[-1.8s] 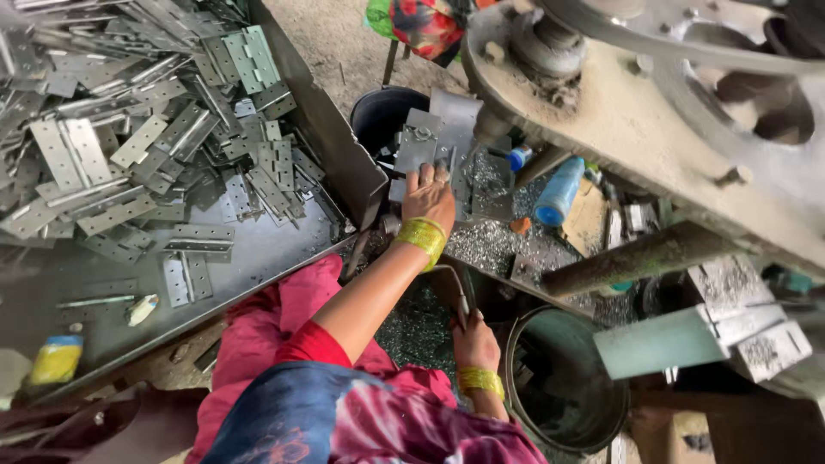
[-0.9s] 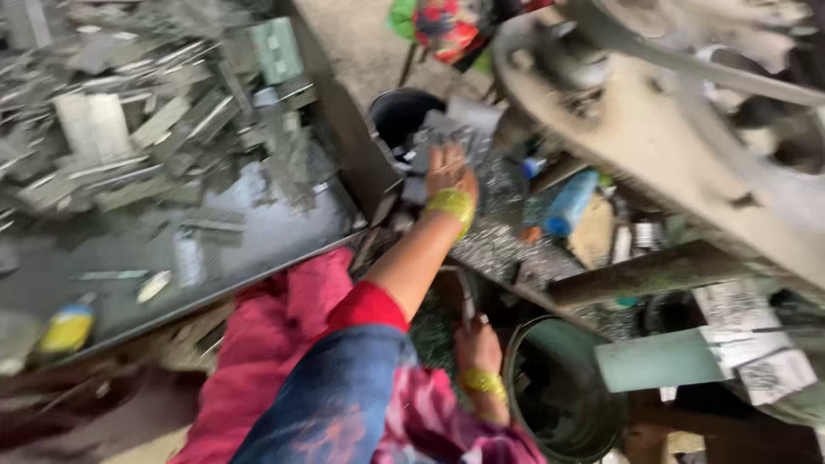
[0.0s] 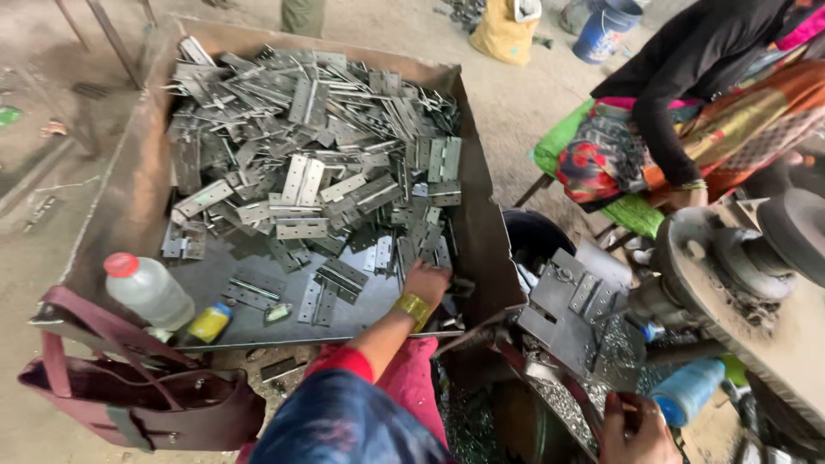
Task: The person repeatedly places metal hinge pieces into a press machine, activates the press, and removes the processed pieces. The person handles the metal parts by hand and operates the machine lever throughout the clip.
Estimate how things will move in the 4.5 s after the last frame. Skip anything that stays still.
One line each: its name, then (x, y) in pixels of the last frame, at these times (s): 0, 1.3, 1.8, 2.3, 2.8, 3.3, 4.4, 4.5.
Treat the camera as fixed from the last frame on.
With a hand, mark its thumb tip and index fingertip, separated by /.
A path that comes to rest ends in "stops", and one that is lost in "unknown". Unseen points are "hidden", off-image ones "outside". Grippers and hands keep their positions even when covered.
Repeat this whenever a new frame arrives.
curved metal press lever: (583, 397) (562, 439) (537, 444) (542, 446) (545, 444) (557, 446) (564, 432) (543, 445)
steel hinge: (594, 300) (594, 300) (604, 294) (607, 285) (615, 275) stops
steel hinge: (431, 258) (571, 345) (580, 334) (576, 322) (584, 305) (587, 301) (577, 322) (577, 321)
left hand: (446, 281)/(447, 277) (561, 373)/(550, 349) (563, 356)/(561, 344) (573, 344)/(573, 329) (564, 335)/(566, 325) (572, 331)/(576, 316) (569, 343)/(565, 330) (566, 346)/(559, 340)
right hand: (614, 398)/(625, 397) (544, 451)/(577, 439) outside outside outside outside (558, 453)/(581, 445) outside

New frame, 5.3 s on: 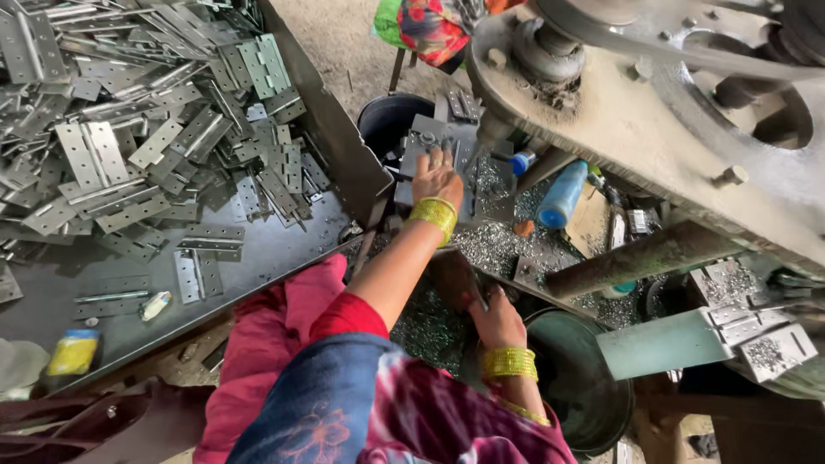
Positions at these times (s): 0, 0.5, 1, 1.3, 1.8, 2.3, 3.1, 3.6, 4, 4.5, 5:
curved metal press lever: (473, 281) (470, 280) (468, 289) (469, 284) (483, 241) (467, 243) (468, 260) (471, 271) (464, 294) (473, 258) (472, 250)
steel hinge: (446, 151) (451, 145) (446, 144) (458, 149) (458, 149) (458, 149) (458, 149) (458, 149) (461, 141) hidden hidden
steel hinge: hidden hidden hidden hidden hidden (261, 236) (431, 207) (455, 192) (455, 185) (453, 164) (457, 189)
left hand: (448, 188)/(446, 182) (449, 178)/(443, 162) (451, 183)/(450, 172) (395, 220)/(394, 206) (302, 171)/(293, 160) (277, 240)/(277, 242) (429, 211)/(426, 197) (449, 212)/(439, 203) (451, 201)/(444, 200) (428, 154)/(443, 129) (467, 215)/(443, 185)
right hand: (467, 303)/(486, 301) (467, 302)/(482, 302) (462, 310)/(478, 316) (501, 291)/(507, 279) (517, 213)/(521, 214) (491, 251)/(500, 245) (483, 275)/(491, 270) (463, 291)/(485, 267) (460, 316)/(476, 307) (486, 287)/(492, 272) (481, 271)/(489, 261)

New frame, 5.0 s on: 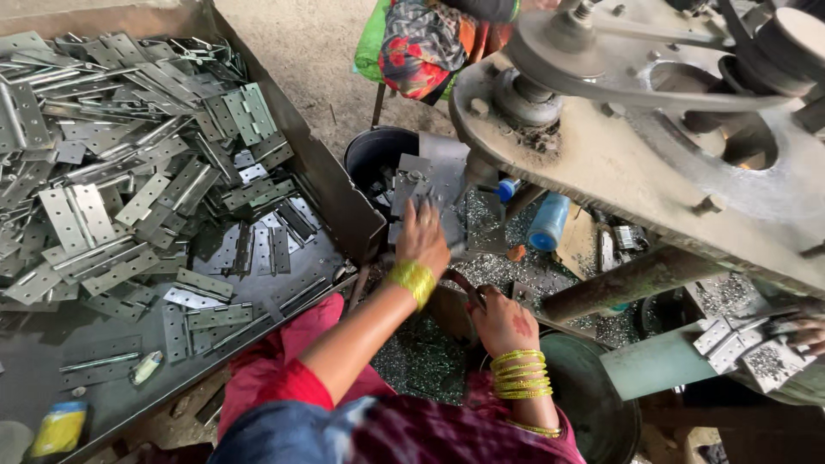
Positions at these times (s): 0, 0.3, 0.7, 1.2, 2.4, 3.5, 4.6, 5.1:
curved metal press lever: (464, 284) (462, 280) (463, 283) (475, 296) (484, 300) (458, 291) (463, 317) (466, 313)
steel hinge: (445, 222) (443, 225) (445, 226) (468, 263) (478, 267) (444, 224) (441, 202) (439, 188)
left hand: (456, 248)/(430, 220) (430, 259)/(450, 247) (437, 245)/(442, 236) (451, 264)/(462, 243) (461, 288)/(463, 259) (437, 247)/(431, 242) (431, 227)/(431, 221) (435, 215)/(435, 203)
right hand: (474, 304)/(482, 293) (470, 296)/(479, 288) (474, 287)/(490, 266) (480, 288)/(505, 260) (488, 298)/(495, 292) (454, 327)/(472, 295) (461, 345)/(474, 339) (461, 337)/(479, 336)

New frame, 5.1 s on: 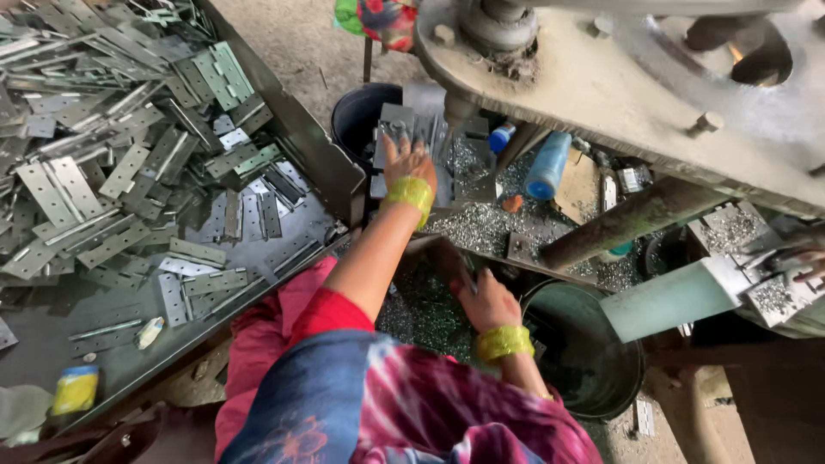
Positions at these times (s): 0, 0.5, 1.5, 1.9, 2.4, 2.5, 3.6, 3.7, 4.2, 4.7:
curved metal press lever: (462, 266) (466, 255) (454, 242) (457, 274) (465, 267) (463, 261) (461, 267) (464, 257) (462, 264) (459, 215)
steel hinge: (427, 139) (430, 150) (428, 172) (426, 172) (430, 157) (429, 153) (422, 136) (427, 128) (423, 133) (423, 133)
left hand: (424, 167)/(424, 155) (427, 185)/(422, 168) (426, 199)/(421, 189) (424, 194)/(423, 182) (430, 185)/(427, 184) (430, 186)/(424, 180) (431, 155)/(426, 141) (433, 160)/(426, 148) (423, 181)/(426, 154) (277, 216)/(251, 200)
right hand: (457, 289)/(476, 288) (466, 272)/(492, 252) (459, 253)/(472, 239) (455, 301)/(472, 292) (463, 290)/(480, 283) (462, 288)/(476, 285) (458, 296)/(476, 293) (463, 285)/(484, 274) (464, 298)/(478, 297) (482, 216)/(485, 213)

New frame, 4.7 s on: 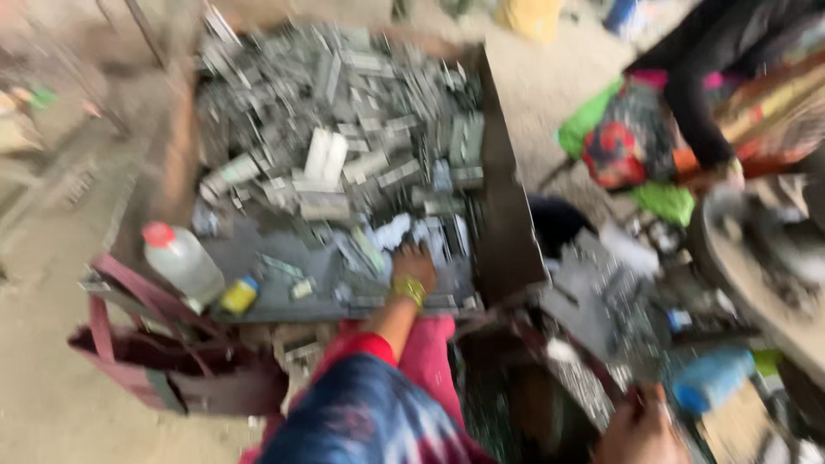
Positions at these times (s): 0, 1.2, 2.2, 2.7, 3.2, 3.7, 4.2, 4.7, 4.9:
curved metal press lever: (603, 374) (596, 376) (585, 390) (572, 413) (570, 415) (553, 423) (549, 423) (594, 395) (604, 405)
steel hinge: (619, 291) (619, 291) (619, 291) (629, 279) (633, 269) (639, 257) (640, 246) stops
steel hinge: (415, 242) (409, 235) (596, 313) (598, 315) (601, 303) (608, 285) (613, 278) (600, 325) (642, 321)
left hand: (431, 262)/(420, 237) (427, 266)/(424, 261) (590, 332)/(580, 328) (578, 341)/(565, 338) (594, 327)/(582, 327) (593, 311)/(592, 301) (602, 304)/(603, 287) (571, 347)/(580, 343) (642, 341)/(654, 337)
right hand: (630, 393)/(634, 391) (613, 393)/(618, 402) (575, 430)/(597, 428) (563, 440)/(578, 447) (551, 447)/(567, 449) (544, 449)/(555, 454) (533, 445)/(555, 451) (608, 418)/(628, 412) (611, 413)/(623, 409)

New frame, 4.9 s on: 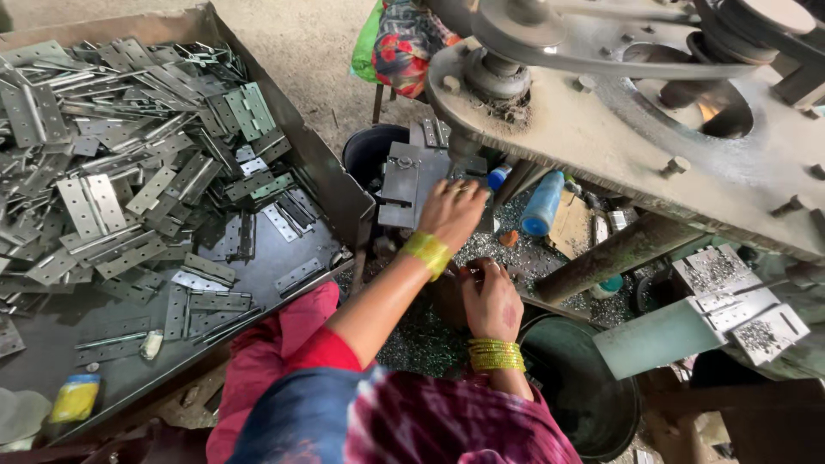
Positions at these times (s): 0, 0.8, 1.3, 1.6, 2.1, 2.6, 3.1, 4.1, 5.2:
curved metal press lever: (462, 271) (456, 267) (455, 265) (453, 311) (455, 308) (456, 307) (459, 301) (442, 253) (456, 273)
steel hinge: (464, 191) (445, 192) (436, 198) (434, 197) (433, 186) (431, 179) (428, 173) stops
steel hinge: hidden hidden hidden hidden hidden hidden hidden (285, 240) (434, 214)
left hand: (471, 206)/(478, 198) (442, 210)/(441, 202) (438, 225)/(432, 230) (432, 230)/(427, 231) (435, 213)/(433, 210) (425, 211)/(423, 201) (439, 207)/(433, 185) (315, 241)/(295, 239) (446, 234)/(432, 218)
right hand: (467, 273)/(476, 265) (466, 269)/(473, 270) (464, 266)/(470, 261) (453, 343)/(469, 330) (451, 335)/(468, 328) (450, 339)/(464, 336) (455, 335)/(469, 334) (466, 252)/(483, 252) (460, 280)/(471, 277)

